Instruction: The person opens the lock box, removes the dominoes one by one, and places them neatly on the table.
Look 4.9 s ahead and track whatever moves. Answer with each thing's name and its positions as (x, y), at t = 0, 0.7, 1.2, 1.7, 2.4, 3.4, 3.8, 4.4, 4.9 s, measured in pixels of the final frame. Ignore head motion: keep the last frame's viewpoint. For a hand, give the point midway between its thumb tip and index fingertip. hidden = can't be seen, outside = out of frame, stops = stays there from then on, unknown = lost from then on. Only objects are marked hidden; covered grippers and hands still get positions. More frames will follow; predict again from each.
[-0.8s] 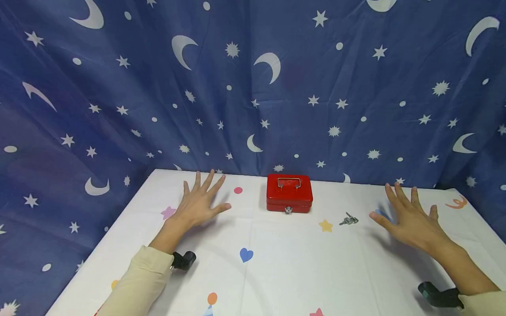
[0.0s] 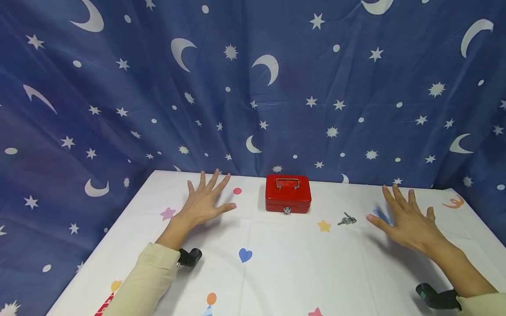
red metal lock box: (288, 193) (288, 193) (288, 193) (288, 193) (288, 193) (288, 195) (289, 197) (292, 205) (294, 209)
left hand: (231, 189) (242, 190) (253, 190) (261, 192) (270, 194) (270, 196) (271, 198) (274, 205) (274, 210)
right hand: (375, 201) (358, 199) (335, 195) (313, 196) (303, 197) (306, 198) (308, 201) (311, 208) (312, 214)

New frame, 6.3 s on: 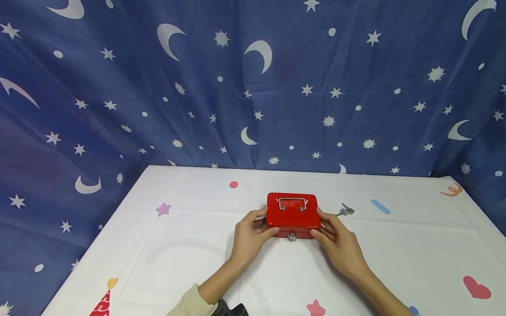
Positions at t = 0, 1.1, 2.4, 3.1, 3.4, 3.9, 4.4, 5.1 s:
red metal lock box: (293, 215) (293, 221) (295, 225) (296, 229) (297, 229) (297, 227) (297, 224) (297, 218)
right hand: (313, 222) (314, 227) (316, 225) (318, 226) (319, 225) (318, 220) (318, 216) (318, 208)

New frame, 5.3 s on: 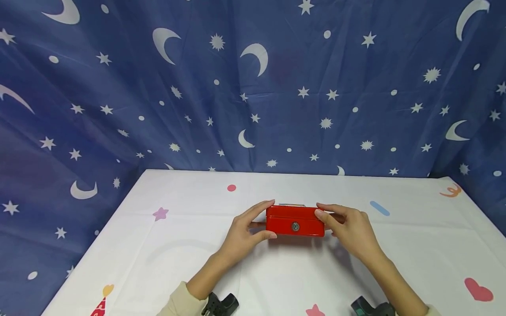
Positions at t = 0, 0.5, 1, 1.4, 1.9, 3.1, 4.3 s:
right hand: (316, 210) (325, 206) (340, 204) (343, 213) (343, 212) (343, 221) (340, 219)

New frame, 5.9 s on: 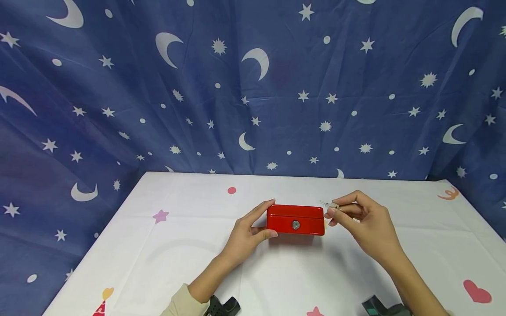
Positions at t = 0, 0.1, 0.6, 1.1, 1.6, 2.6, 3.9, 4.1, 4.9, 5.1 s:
small silver keys on a ring: (331, 205) (327, 207) (312, 221) (306, 226) (301, 226) stops
right hand: (330, 209) (327, 212) (312, 226) (307, 230) (302, 229) (293, 230) stops

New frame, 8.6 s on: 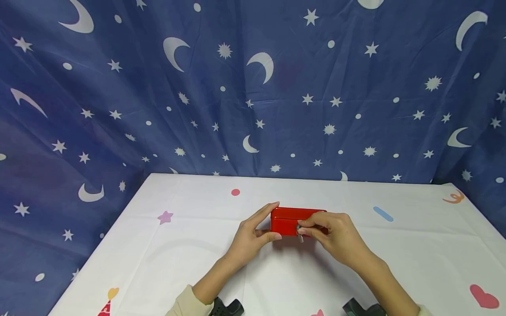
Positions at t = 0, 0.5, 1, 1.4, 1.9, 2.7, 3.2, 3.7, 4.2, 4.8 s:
small silver keys on a ring: (300, 232) (298, 232) (297, 233) (298, 233) (298, 233) (299, 233) (300, 233) (299, 234) (300, 242) (295, 249)
right hand: (300, 231) (300, 233) (300, 236) (301, 237) (301, 237) (302, 238) (313, 224) (316, 219) (318, 225) (314, 230)

